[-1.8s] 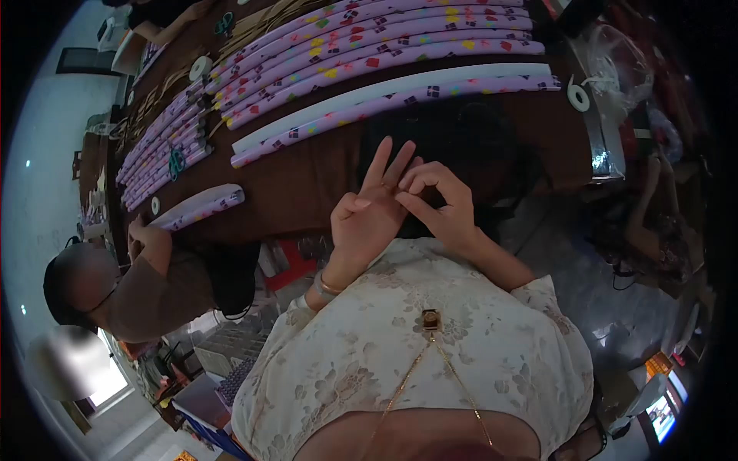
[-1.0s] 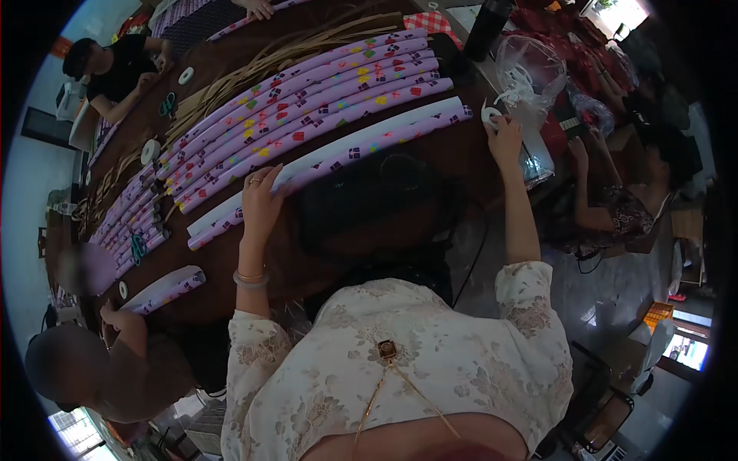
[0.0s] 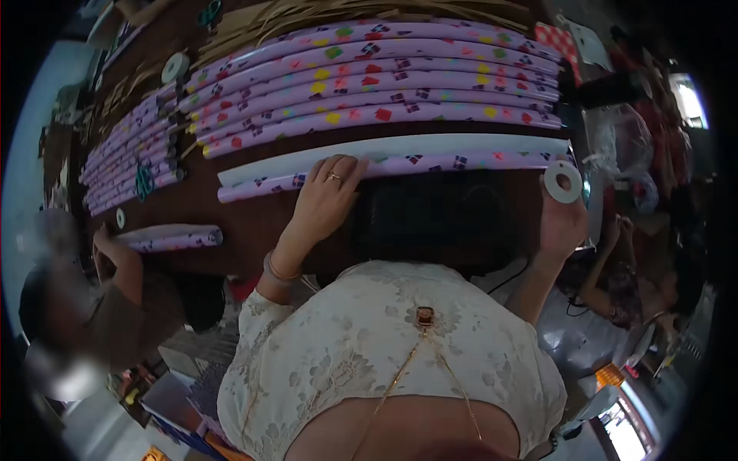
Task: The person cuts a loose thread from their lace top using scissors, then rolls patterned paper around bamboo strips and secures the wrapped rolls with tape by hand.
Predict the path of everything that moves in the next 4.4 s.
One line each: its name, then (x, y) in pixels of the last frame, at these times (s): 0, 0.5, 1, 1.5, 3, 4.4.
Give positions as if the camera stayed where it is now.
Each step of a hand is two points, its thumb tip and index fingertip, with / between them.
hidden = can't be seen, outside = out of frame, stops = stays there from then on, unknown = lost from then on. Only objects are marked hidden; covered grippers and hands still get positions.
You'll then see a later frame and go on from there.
white tape roll: (563, 182) (375, 193) (381, 214) (339, 161) (335, 151) (465, 140)
purple patterned paper roll with white flap: (398, 158) (359, 158) stops
left hand: (352, 191)/(362, 162) (317, 184)/(328, 177) (325, 205)/(326, 198) (221, 178)/(217, 179) stops
right hand: (583, 199)/(567, 170) (424, 196)/(412, 197) (408, 205)/(414, 208) (348, 158)/(361, 165) (341, 154)/(357, 156) (454, 141)/(465, 137)

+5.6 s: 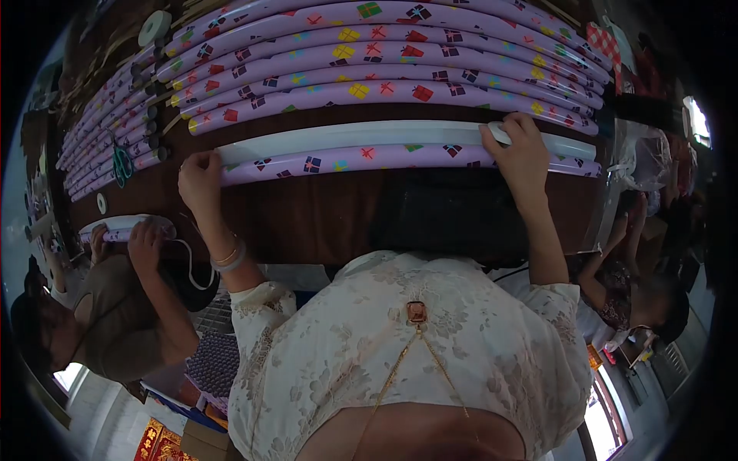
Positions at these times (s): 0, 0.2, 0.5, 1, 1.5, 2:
white tape roll: (499, 134) (499, 134) (498, 134) (494, 131) (482, 100) hidden
left hand: (213, 151)/(208, 156) (213, 151)/(208, 156) (214, 151)/(208, 156) (216, 151)/(210, 153) (211, 128)/(201, 132) (280, 188)/(272, 174)
right hand: (486, 131)/(502, 126) (486, 131)/(502, 126) (485, 130)/(500, 126) (481, 130)/(496, 123) (472, 102)/(492, 91) unknown

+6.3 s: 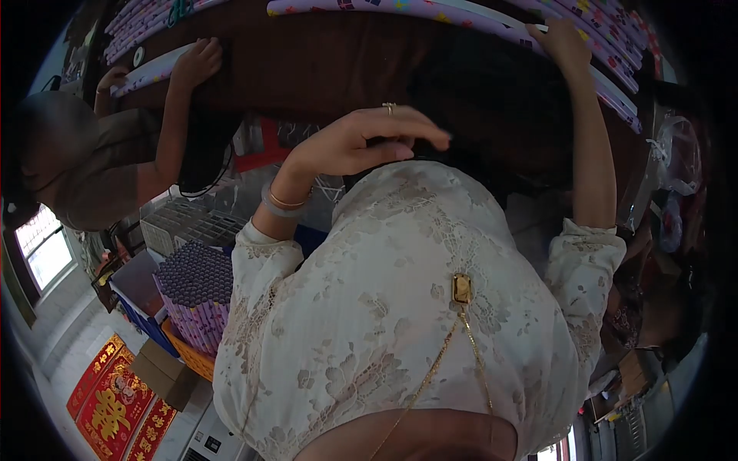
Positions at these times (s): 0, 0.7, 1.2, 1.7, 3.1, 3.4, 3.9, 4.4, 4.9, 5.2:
white tape roll: (541, 29) (543, 41) (549, 49) (550, 56) (544, 60) stops
teal-handled scissors: (179, 8) (179, 8) (179, 8) (185, 1) (497, 152) (551, 162) (545, 187) (543, 186) (536, 196) (541, 194)
left hand: (415, 156)/(442, 142) (395, 105)/(408, 92) (206, 0)/outside outside (461, 174)/(470, 176) (400, 178)/(412, 175) (430, 218)/(446, 213) (432, 232)/(440, 229) (432, 209)/(448, 205) (427, 231)/(442, 224)
right hand: (527, 25)/(545, 24) (524, 32)/(551, 44) (539, 47)/(558, 48) (540, 56)/(554, 60) (490, 169)/(462, 131) (552, 173)/(546, 128) (569, 196)/(531, 159) (561, 207)/(530, 162) (538, 227)/(522, 171) (570, 221)/(517, 164)

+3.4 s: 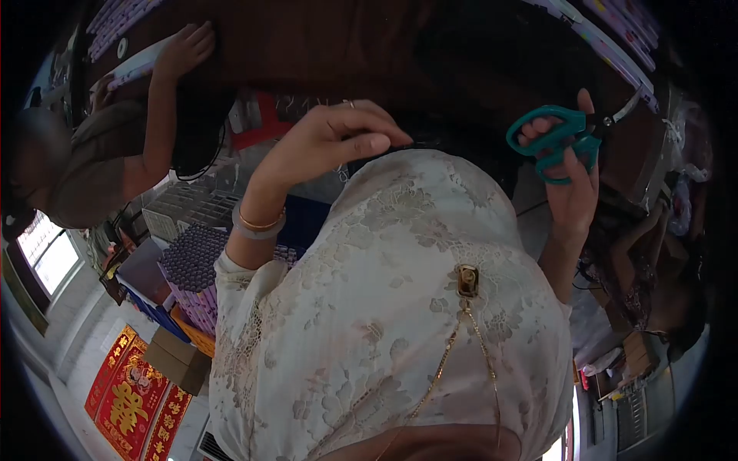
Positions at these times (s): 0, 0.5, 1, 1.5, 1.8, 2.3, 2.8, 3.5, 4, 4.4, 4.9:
teal-handled scissors: (571, 135) (562, 162) (559, 162) (551, 172) (557, 171) (541, 191) (529, 217) (502, 207) (495, 205) (489, 202) (521, 173)
left hand: (386, 145)/(402, 141) (421, 191)/(443, 184) (424, 206)/(434, 203) (424, 181)/(444, 176) (418, 206)/(438, 198) (421, 218)/(431, 216) (428, 206)/(425, 200) (421, 198)/(420, 190) (424, 197)/(422, 188) (426, 199)/(422, 189) (400, 143)/(401, 145)
right hand: (571, 148)/(566, 93) (590, 176)/(548, 126) (579, 188)/(546, 130) (550, 208)/(537, 138) (588, 208)/(532, 130) (531, 222)/(528, 150) (522, 235)/(507, 185) (517, 214)/(473, 197) (502, 225)/(462, 193) (497, 229)/(458, 194) (528, 211)/(495, 155)

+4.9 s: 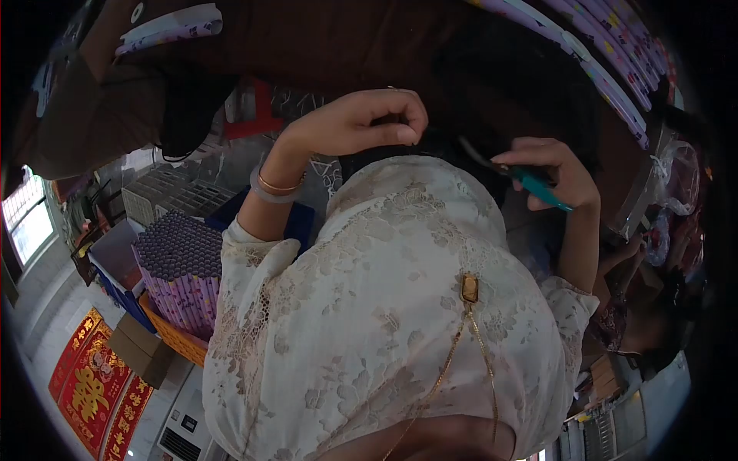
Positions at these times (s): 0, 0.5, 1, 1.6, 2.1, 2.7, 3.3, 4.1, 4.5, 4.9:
teal-handled scissors: (521, 179) (586, 193) (506, 228) (534, 184) (398, 42) outside outside stops
left hand: (414, 139)/(411, 142) (359, 126)/(345, 126) (402, 203)/(399, 165) (410, 149)/(413, 119) (429, 84)/(387, 27) outside outside (547, 11)/(546, 9) (553, 13)/(555, 11) (543, 18)/(541, 12)
right hand: (522, 216)/(495, 162) (592, 215)/(584, 158) (496, 265)/(501, 200) (527, 208)/(524, 155) (451, 113)/(445, 70) (568, 156)/(563, 139) (587, 170)/(585, 156) (608, 172)/(606, 159) (622, 172)/(622, 162) (629, 113)/(631, 109)

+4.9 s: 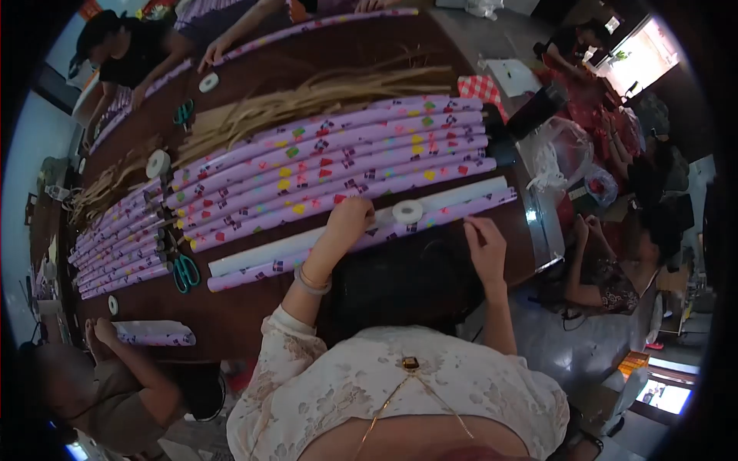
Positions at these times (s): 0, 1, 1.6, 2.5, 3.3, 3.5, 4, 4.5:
white tape roll: (407, 211) (420, 208) (503, 178) (498, 181) (496, 183) (494, 182) (499, 181) (500, 180)
right hand: (469, 225)/(469, 218) (420, 213)/(424, 202) (501, 177)/(502, 182) (489, 180)/(500, 176) (486, 181)/(500, 177) (485, 181)/(498, 177) (488, 181)/(507, 177) (489, 181)/(506, 174)

